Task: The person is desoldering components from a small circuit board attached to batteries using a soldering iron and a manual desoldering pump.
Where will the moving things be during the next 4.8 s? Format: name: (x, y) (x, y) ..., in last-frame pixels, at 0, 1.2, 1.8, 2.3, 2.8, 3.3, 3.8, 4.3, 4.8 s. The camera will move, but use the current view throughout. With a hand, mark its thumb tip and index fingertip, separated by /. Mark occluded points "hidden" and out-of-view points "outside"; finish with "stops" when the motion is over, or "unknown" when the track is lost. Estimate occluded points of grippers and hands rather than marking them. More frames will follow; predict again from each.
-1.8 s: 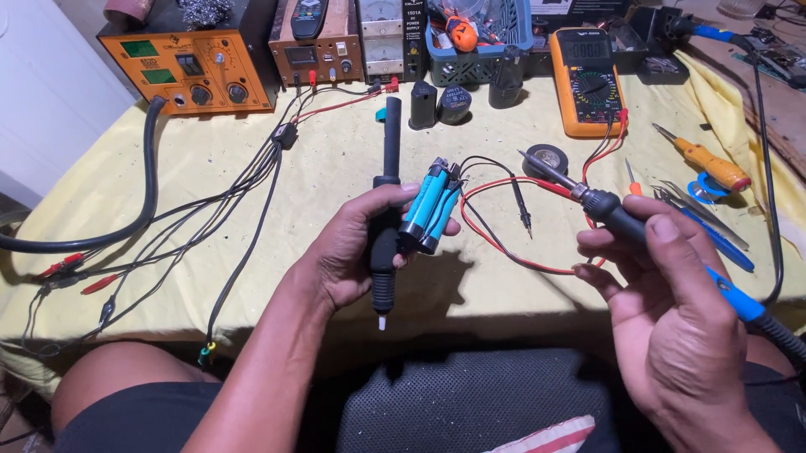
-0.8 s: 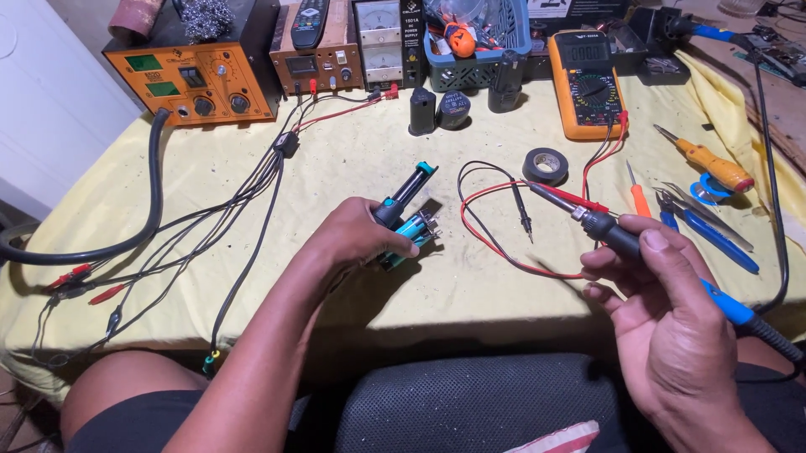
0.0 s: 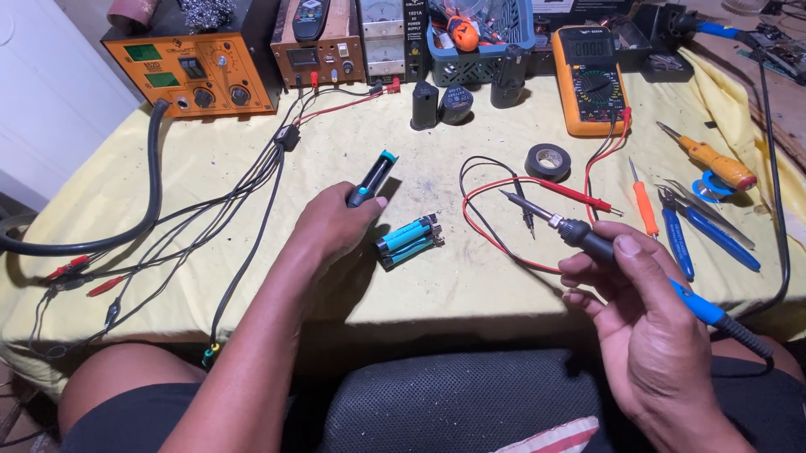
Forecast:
blue and black soldering iron: (630, 264) (637, 257) (629, 249) (622, 261) (604, 269) stops
black and teal desoldering pump: (350, 208) (350, 226) stops
teal battery pack with circuit board: (409, 240) (427, 227) (445, 240) (445, 237) stops
left hand: (384, 203)/(374, 211) (449, 232)/(425, 241) (446, 221)/(420, 251) (460, 228)/(432, 257) (464, 227)/(428, 254) stops
right hand: (624, 241)/(595, 233) (629, 233)/(600, 224) (623, 230)/(589, 216) (610, 243)/(579, 229) (593, 254)/(564, 242) stops

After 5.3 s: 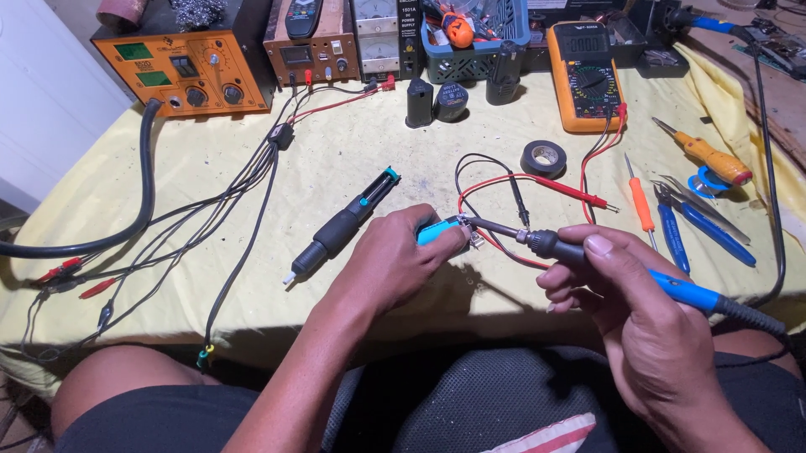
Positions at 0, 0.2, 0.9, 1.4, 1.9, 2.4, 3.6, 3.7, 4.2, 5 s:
blue and black soldering iron: (604, 262) (609, 255) (614, 255) (610, 258) (569, 285) (526, 294) (540, 303) (538, 303) (531, 306) (527, 306)
teal battery pack with circuit board: (441, 233) (443, 236) (444, 236) (432, 234) (429, 246) (424, 236) (428, 248) stops
left hand: (465, 229)/(425, 254) (466, 233)/(431, 257) (469, 238)/(432, 255) (456, 258)/(424, 240) (445, 265)/(427, 230) (422, 226)/(421, 220) (443, 267)/(446, 251) (445, 268)/(447, 253) (444, 239)/(422, 222) (440, 262)/(418, 227)
right hand: (596, 244)/(563, 235) (600, 237)/(564, 232) (604, 236)/(567, 233) (606, 241)/(570, 224) (553, 267)/(530, 245) (507, 297)/(498, 261) (521, 314)/(520, 268) (517, 314)/(518, 268) (511, 319)/(510, 269) (507, 319)/(505, 268)

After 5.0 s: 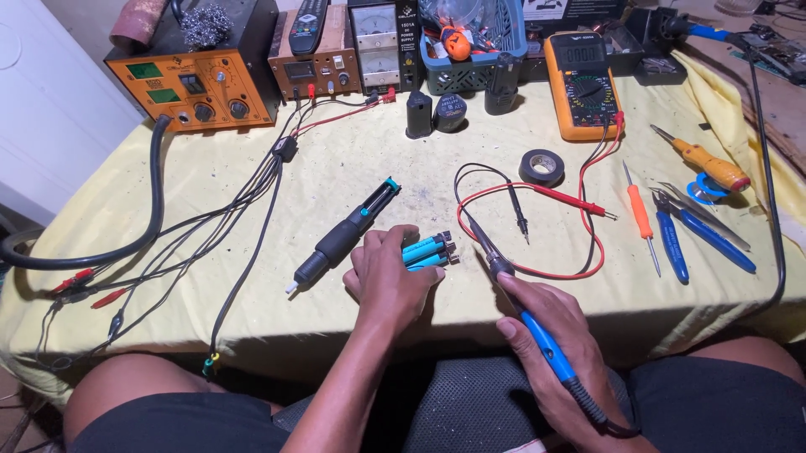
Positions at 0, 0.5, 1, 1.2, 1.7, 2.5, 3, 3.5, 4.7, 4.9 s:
blue and black soldering iron: (524, 312) (513, 323) (522, 314) (525, 312) (525, 310) (513, 326) (520, 315) (496, 302) (515, 111) (517, 113)
black and teal desoldering pump: (344, 235) (344, 235) (344, 235) (344, 235) (344, 235) (344, 235) (344, 235) (344, 235) (344, 186) (360, 221)
teal battery pack with circuit board: (424, 253) (422, 254) (420, 245) (424, 251) (423, 251) (422, 250) (423, 248) (416, 225) stops
left hand: (440, 269)/(418, 234) (428, 254)/(425, 240) (416, 238)/(417, 223) (421, 259)/(419, 251) (423, 275)/(420, 254) (427, 278)/(428, 275) (430, 251)/(419, 233) (421, 223)/(409, 210) (375, 194)/(366, 190) (389, 248)/(374, 227)
right hand: (504, 325)/(502, 274) (492, 334)/(485, 286) (502, 324)/(499, 275) (506, 321)/(503, 273) (507, 321)/(505, 275) (494, 339)/(486, 290) (502, 331)/(499, 279) (477, 311)/(471, 265) (496, 117)/(494, 141) (497, 118)/(496, 142)

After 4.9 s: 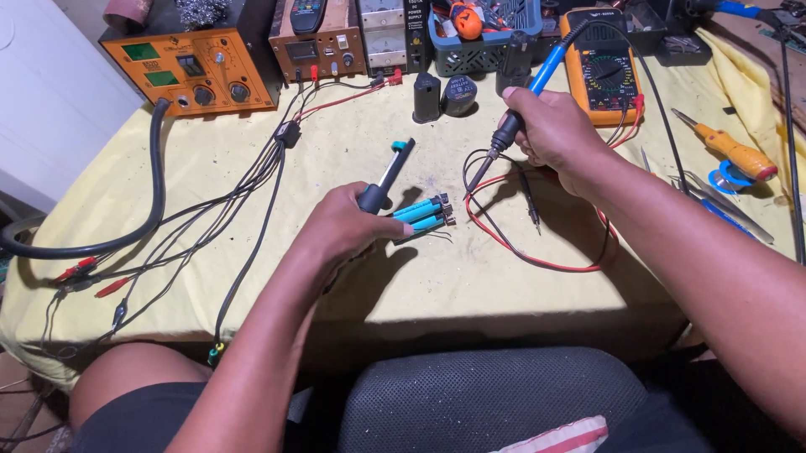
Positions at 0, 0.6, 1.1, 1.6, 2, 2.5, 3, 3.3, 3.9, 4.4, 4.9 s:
blue and black soldering iron: (531, 93) (595, 118) (645, 170) (570, 213) (519, 222) (504, 226) (494, 228) (491, 234) (490, 232) (489, 236) (501, 235)
black and teal desoldering pump: (365, 208) (387, 171) (443, 162) (345, 126) (328, 150) (333, 148) (331, 150) (333, 149) (330, 148) (334, 148) (317, 152)
teal battery pack with circuit board: (421, 216) (425, 210) (455, 214) stops
left hand: (395, 235)/(380, 214) (402, 199)/(414, 166) (454, 186)/(475, 172) (351, 81)/(350, 100) (312, 110)/(311, 122) (310, 109)/(320, 123) (309, 111)/(317, 116) (312, 112)/(319, 120) (304, 114)/(313, 112) (321, 112)/(323, 119) (238, 82)/(313, 108)
right hand: (510, 99)/(509, 125) (573, 108)/(557, 140) (623, 159)/(595, 167) (530, 203)/(504, 196) (485, 213)/(466, 206) (473, 219)/(456, 208) (464, 224)/(450, 212) (461, 231)/(447, 216) (460, 228)/(447, 219) (460, 234)/(446, 218) (472, 232)/(455, 215)

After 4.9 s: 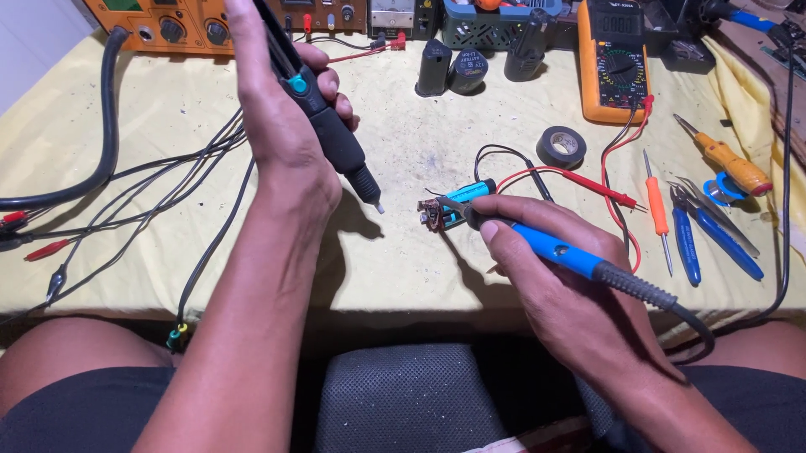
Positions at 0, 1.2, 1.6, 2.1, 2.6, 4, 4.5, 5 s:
blue and black soldering iron: (523, 234) (506, 234) (509, 236) (510, 237) (510, 236) (509, 238) (510, 238) (684, 215)
black and teal desoldering pump: (321, 116) (324, 95) (322, 94) (348, 107) (360, 118) (375, 122) (379, 120) (367, 97)
left hand: (230, 9)/(318, 60) (315, 44)/(278, 40) (299, 39)/(295, 40) (322, 56)/(323, 52) (344, 73)/(346, 86) (351, 75)/(361, 87) (362, 72)/(369, 90) (345, 50)/(335, 31)
right hand: (492, 227)/(470, 206) (476, 229)/(457, 210) (477, 230)/(459, 210) (479, 229)/(459, 210) (479, 231)/(461, 209) (479, 230)/(460, 210) (478, 230)/(460, 210) (629, 190)/(603, 165)

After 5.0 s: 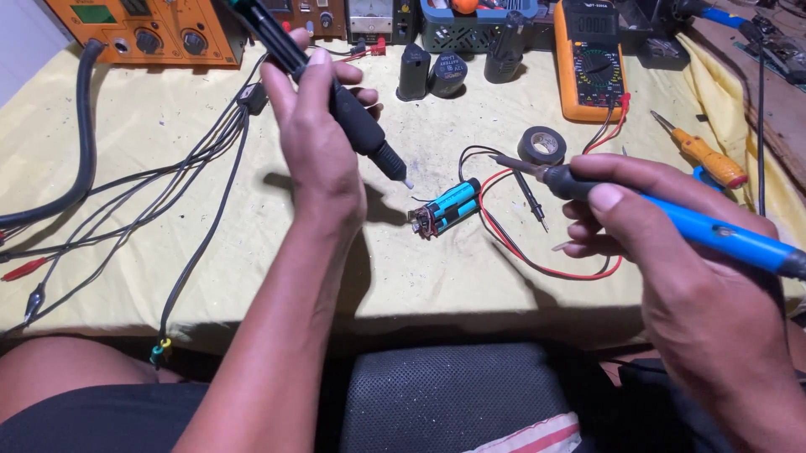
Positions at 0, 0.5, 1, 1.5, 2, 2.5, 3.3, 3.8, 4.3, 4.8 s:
blue and black soldering iron: (655, 210) (678, 250) (692, 259) (692, 260) (687, 257) (674, 257) (678, 259) (675, 251) (679, 256) (663, 246)
black and teal desoldering pump: (340, 103) (277, 180) (278, 164) (293, 167) (314, 211) (309, 221) stops
teal battery pack with circuit board: (447, 208) (447, 208) (447, 208) (447, 208) (447, 208) (447, 208) (448, 197) (449, 192) (445, 190) (440, 188)
left hand: (320, 57)/(309, 37) (143, 23)/(267, 115) (215, 66)/(255, 89) (277, 38)/(284, 65) (339, 201)/(333, 188) (444, 198)/(396, 156) (440, 215)/(433, 184) (461, 210)/(435, 172) (456, 210)/(437, 178) (448, 208)/(428, 176)
right hand: (601, 188)/(576, 164) (630, 229)/(603, 200) (641, 231)/(614, 204) (642, 231)/(612, 203) (642, 233)/(614, 202) (631, 234)/(603, 207) (641, 236)/(616, 206) (644, 227)/(614, 200) (646, 234)/(615, 205) (633, 227)/(600, 198)

